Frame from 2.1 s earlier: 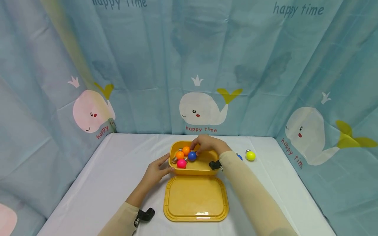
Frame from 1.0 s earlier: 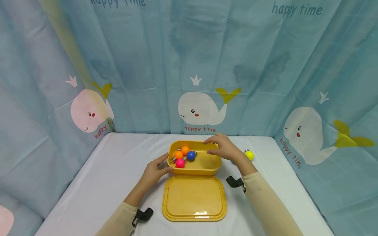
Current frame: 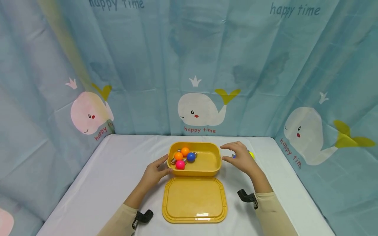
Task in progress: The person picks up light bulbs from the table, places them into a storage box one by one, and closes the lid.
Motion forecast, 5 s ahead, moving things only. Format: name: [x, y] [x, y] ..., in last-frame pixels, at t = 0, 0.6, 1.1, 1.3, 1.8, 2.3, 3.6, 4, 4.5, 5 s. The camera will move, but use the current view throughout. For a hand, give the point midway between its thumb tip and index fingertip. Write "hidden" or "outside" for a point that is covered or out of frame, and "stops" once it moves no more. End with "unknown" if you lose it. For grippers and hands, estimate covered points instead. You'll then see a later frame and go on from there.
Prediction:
blue light bulb: [234, 157] [234, 157] [234, 157] [234, 157] [236, 159] [236, 159] [226, 145] [215, 143] [205, 146] [198, 153]
right hand: [219, 154] [233, 152] [235, 156] [235, 158] [234, 159] [234, 160] [225, 146] [213, 144] [203, 147] [195, 153]

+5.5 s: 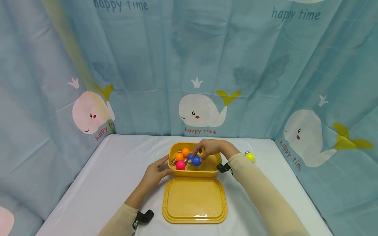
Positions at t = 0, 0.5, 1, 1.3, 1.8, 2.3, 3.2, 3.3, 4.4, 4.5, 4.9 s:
blue light bulb: [196, 161] [194, 165] [193, 169] stops
right hand: [192, 161] [191, 165] [190, 163] [192, 160] [197, 156] [200, 157] [221, 146] [227, 145] [248, 153] [248, 155] [248, 157]

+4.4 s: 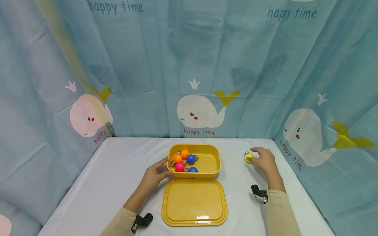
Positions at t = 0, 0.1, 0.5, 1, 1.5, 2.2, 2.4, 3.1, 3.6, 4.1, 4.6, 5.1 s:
yellow light bulb: [249, 157] [249, 157] [249, 158] [249, 157] [241, 151] [224, 148] [220, 146] [206, 154] [201, 159] [204, 161] [205, 160] [206, 155]
right hand: [247, 154] [247, 155] [248, 157] [248, 157] [240, 151] [222, 148] [218, 147] [203, 155] [197, 159] [198, 160] [197, 159] [200, 157]

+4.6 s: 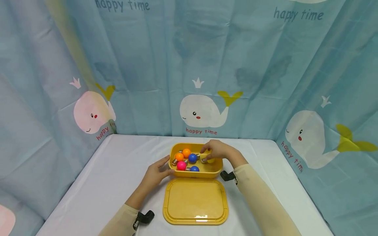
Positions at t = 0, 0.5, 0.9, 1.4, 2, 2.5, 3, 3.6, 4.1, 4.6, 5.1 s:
yellow storage box lid: [196, 201] [196, 201] [196, 201] [196, 201] [196, 201] [196, 201] [196, 201] [196, 200] [197, 197] [197, 190] [196, 175]
left hand: [167, 164] [167, 164] [164, 166] [160, 177] [162, 189] [162, 197] [163, 199] [162, 197] [163, 193] [161, 185] [159, 173]
right hand: [199, 158] [202, 156] [210, 159] [223, 173] [224, 187] [223, 195] [222, 197] [222, 196] [225, 194] [226, 189] [227, 174]

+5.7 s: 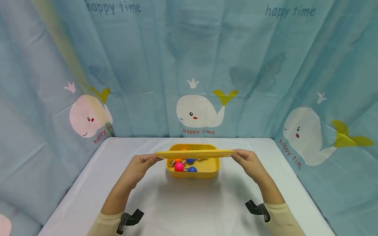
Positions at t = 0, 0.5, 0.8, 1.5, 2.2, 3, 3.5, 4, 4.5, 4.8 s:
yellow storage box lid: [194, 154] [196, 147] [195, 144] [196, 146] [195, 147] [194, 149] [193, 151] [192, 154] stops
right hand: [226, 155] [228, 155] [227, 154] [227, 151] [227, 155] [223, 155] [219, 156] [217, 157] stops

